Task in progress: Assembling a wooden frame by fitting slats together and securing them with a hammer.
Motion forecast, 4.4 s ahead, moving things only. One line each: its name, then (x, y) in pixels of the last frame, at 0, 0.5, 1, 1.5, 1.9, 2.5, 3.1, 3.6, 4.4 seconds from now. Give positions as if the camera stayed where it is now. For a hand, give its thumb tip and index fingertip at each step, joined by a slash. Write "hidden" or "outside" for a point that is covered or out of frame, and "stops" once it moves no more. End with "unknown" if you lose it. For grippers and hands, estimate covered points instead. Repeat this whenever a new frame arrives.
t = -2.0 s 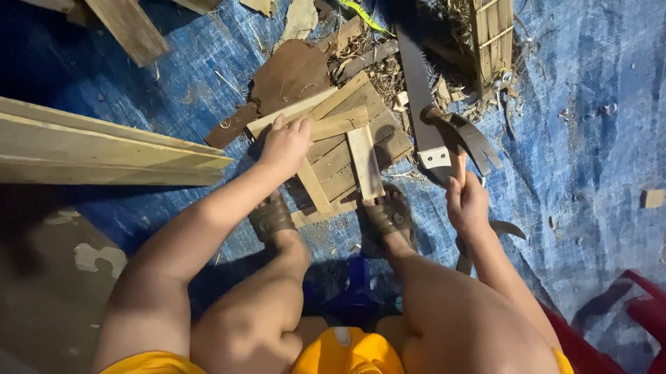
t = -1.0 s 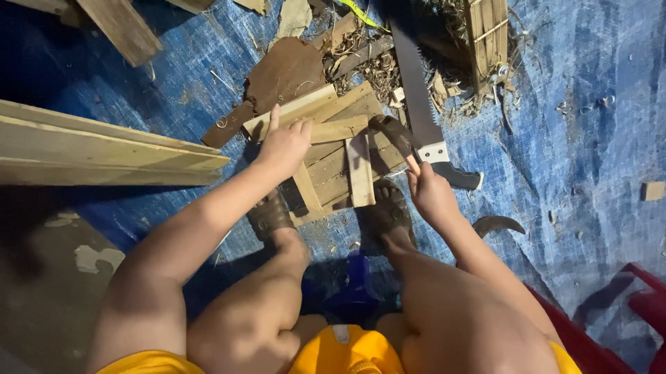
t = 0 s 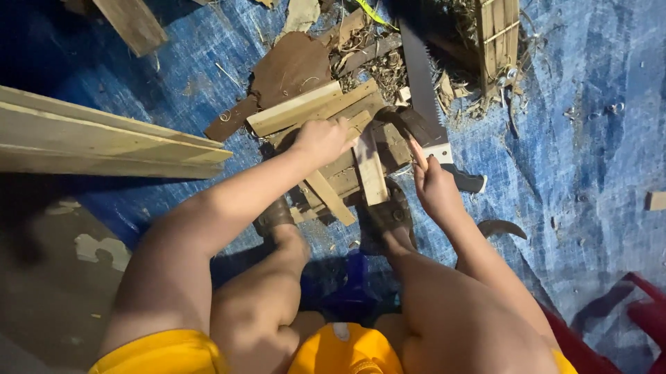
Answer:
claw hammer: (417, 152) (420, 148) (421, 150) (423, 151) (429, 150) (469, 151) (471, 158) stops
left hand: (351, 142)/(334, 127) (342, 126)/(344, 113) (360, 137)/(365, 135) (377, 137)/(386, 131) (338, 152)/(326, 119) (365, 162)/(347, 118) (365, 160)/(344, 117) (364, 157)/(342, 119) (355, 158)/(350, 111)
right hand: (420, 167)/(425, 169) (423, 165)/(428, 163) (422, 167)/(430, 164) (422, 166)/(426, 171) (426, 166)/(431, 173) (465, 166)/(481, 160) (389, 161)/(391, 138) (389, 158)/(391, 135) (384, 180)/(396, 154)

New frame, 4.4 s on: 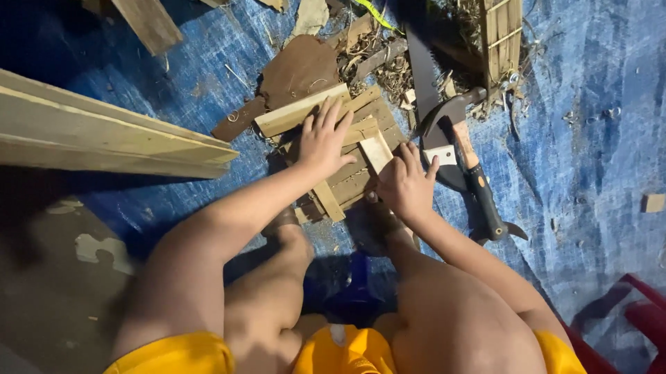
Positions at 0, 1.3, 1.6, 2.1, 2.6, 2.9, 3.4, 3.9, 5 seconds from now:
U-shaped wooden frame: (348, 135) (352, 144) (357, 139) (361, 144) (369, 118) (374, 111) (374, 112) (370, 110) (374, 104)
left hand: (355, 160)/(351, 113) (344, 151)/(344, 143) (364, 151)/(357, 120) (369, 145)/(360, 141) (249, 70)/(238, 38) (303, 97)/(311, 101) (295, 102)/(339, 123) (285, 96)/(329, 114) (308, 103)/(328, 134)
right hand: (382, 182)/(395, 157) (400, 187)/(409, 168) (404, 186)/(411, 172) (401, 191)/(404, 179) (426, 174)/(429, 161) (426, 169)/(428, 159) (425, 169)/(428, 158) (418, 168)/(421, 158) (410, 164)/(413, 157)

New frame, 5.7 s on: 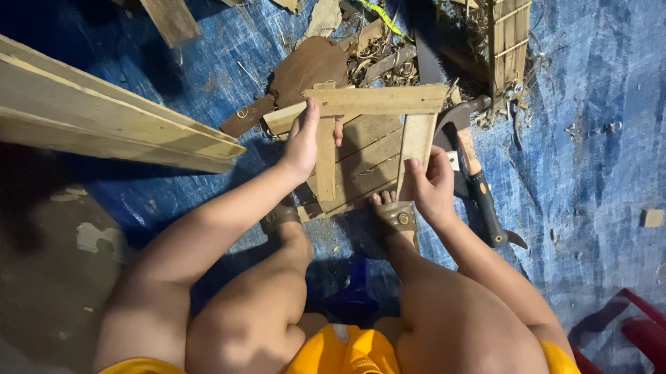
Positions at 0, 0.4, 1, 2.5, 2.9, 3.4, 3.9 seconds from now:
U-shaped wooden frame: (376, 101) (328, 80) (287, 29) outside stops
pale wooden slat: (299, 113) (299, 113) (299, 113) (299, 113) (310, 99) (384, 122) (425, 157)
left hand: (309, 98)/(339, 113) (268, 92)/(302, 106) (233, 34)/(264, 47) (295, 111)/(280, 103) (290, 137)/(282, 114) (376, 178)/(361, 150) (313, 101)/(272, 52)
right hand: (412, 159)/(416, 149) (409, 162)/(409, 146) (432, 163)/(432, 150) (440, 167)/(441, 162) (441, 168)/(443, 163) (393, 169)/(399, 145) (418, 167)/(421, 168)

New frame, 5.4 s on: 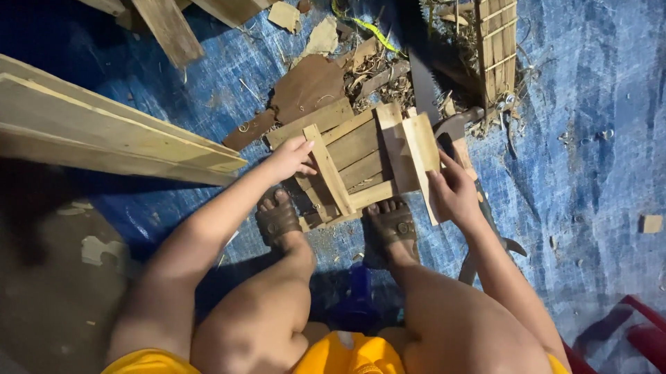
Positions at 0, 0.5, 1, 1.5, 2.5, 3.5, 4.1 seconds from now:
U-shaped wooden frame: (368, 194) (364, 202) (364, 203) (364, 203) (359, 204) (359, 205) (425, 161)
pale wooden slat: (428, 168) (398, 152) (395, 154) (393, 153) (392, 158) (390, 159) (387, 183)
left hand: (309, 142)/(315, 141) (305, 154)/(310, 157) (306, 153)/(310, 156) (307, 149)/(311, 154) (378, 121)/(382, 113) (367, 119)/(374, 110) (325, 158)/(337, 156)
right hand: (431, 173)/(436, 150) (390, 169)/(412, 138) (386, 173)/(409, 143) (387, 174)/(409, 143) (413, 204)/(402, 212) (410, 205)/(402, 207) (451, 202)/(461, 177)

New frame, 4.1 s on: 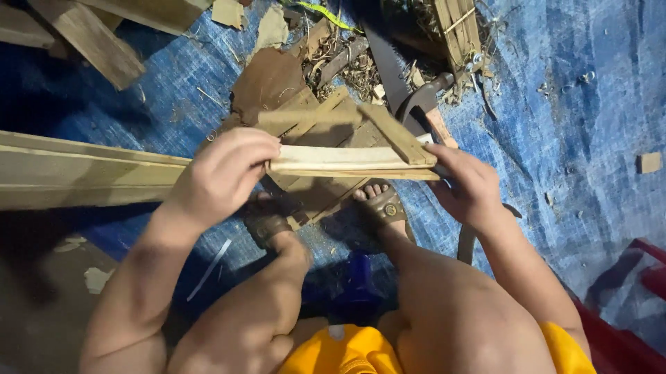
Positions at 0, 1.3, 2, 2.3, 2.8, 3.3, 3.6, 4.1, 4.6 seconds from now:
U-shaped wooden frame: (390, 135) (360, 109) (249, 123) (276, 24) (266, 17) (272, 28) (271, 26) (214, 22) (253, 8)
pale wooden slat: (349, 166) (342, 150) (369, 103) (407, 87) (405, 96) (404, 97) (404, 98) (406, 95) (407, 103)
left hand: (269, 154)/(280, 150) (277, 161)/(293, 147) (196, 111)/(186, 100) (141, 49)/(148, 53) (175, 63)/(187, 63) (184, 75)/(185, 77) (184, 76)/(186, 75) (195, 63)/(184, 52) (302, 70)/(302, 60)
right hand: (426, 173)/(428, 146) (397, 140)/(394, 112) (428, 139)/(427, 130) (457, 133)/(455, 130) (452, 137)/(450, 138) (450, 136)/(447, 136) (450, 136)/(447, 134) (450, 140)/(448, 139) (451, 144)/(449, 142)

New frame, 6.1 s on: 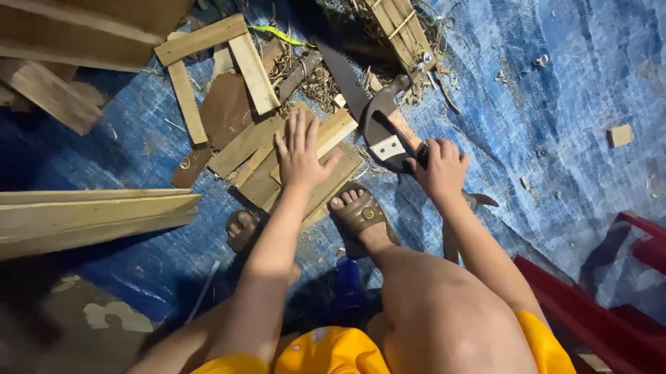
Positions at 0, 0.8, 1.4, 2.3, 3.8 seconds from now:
claw hammer: (412, 140) (463, 145) stops
hand saw with black handle: (357, 99) (357, 99) (361, 111) (358, 126) (361, 132)
right hand: (411, 160)/(427, 139) (460, 159)/(474, 150) (396, 178)/(406, 151) (390, 185)/(396, 180) (399, 189)/(398, 177)

